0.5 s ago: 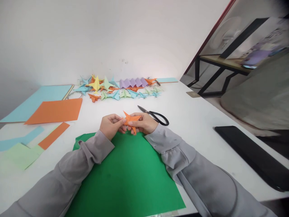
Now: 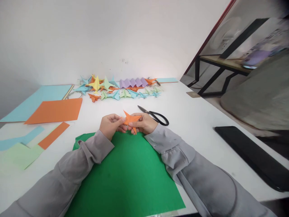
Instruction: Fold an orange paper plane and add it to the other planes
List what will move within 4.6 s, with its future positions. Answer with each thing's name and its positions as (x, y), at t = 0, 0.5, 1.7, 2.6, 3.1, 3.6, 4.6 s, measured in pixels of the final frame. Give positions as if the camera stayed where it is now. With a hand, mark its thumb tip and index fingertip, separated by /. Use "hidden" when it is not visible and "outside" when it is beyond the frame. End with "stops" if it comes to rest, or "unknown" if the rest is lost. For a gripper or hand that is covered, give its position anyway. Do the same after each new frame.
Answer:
left hand: (130, 118)/(122, 121) (132, 122)/(122, 119) (133, 124)/(123, 120) (128, 122)/(126, 117) (131, 125)/(126, 118) (126, 124)/(126, 116) (129, 120)/(123, 118)

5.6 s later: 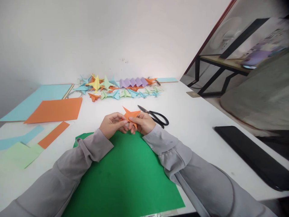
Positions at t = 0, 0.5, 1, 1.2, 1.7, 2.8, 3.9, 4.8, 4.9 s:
right hand: (127, 117)/(129, 126) (129, 116)/(130, 124) (128, 118)/(127, 119) (128, 120)/(129, 121) (127, 124)/(130, 121) (126, 127)/(126, 120) (128, 124)/(127, 119) stops

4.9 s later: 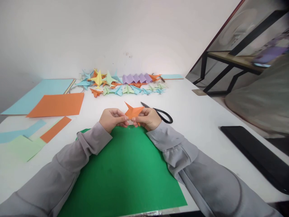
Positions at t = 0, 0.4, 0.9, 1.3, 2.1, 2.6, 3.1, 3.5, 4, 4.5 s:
left hand: (133, 118)/(125, 118) (133, 118)/(125, 117) (132, 118)/(119, 111) (130, 117)/(121, 112) (133, 122)/(121, 112) (133, 122)/(122, 112) (133, 122)/(122, 113) (134, 123)/(123, 114) (134, 122)/(126, 113) (134, 122)/(126, 113)

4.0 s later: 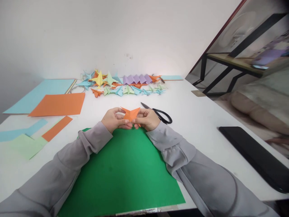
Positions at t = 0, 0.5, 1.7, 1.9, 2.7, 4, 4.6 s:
left hand: (134, 122)/(126, 113) (134, 122)/(126, 113) (133, 122)/(125, 112) (134, 121)/(126, 113) (121, 107)/(125, 111) (133, 124)/(128, 114) (132, 123)/(129, 114)

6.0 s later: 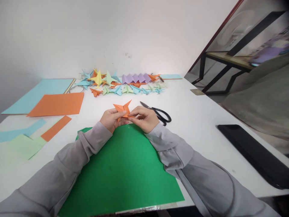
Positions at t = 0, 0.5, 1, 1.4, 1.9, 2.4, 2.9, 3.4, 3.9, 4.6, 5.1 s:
orange folded paper plane: (124, 110) (127, 109) (127, 109) (128, 112) (128, 113) (129, 114) stops
left hand: (128, 111)/(128, 112) (132, 117)/(127, 112) (130, 114)/(126, 113) (130, 115)/(128, 113) (132, 116)/(128, 115) (127, 115)/(127, 114) (130, 117)/(127, 115) (130, 118)/(128, 116) (131, 117)/(126, 116) (132, 116)/(127, 116) (133, 119)/(127, 116)
right hand: (129, 118)/(128, 118) (131, 115)/(131, 114) (128, 115)/(131, 115) (129, 115)/(132, 115) stops

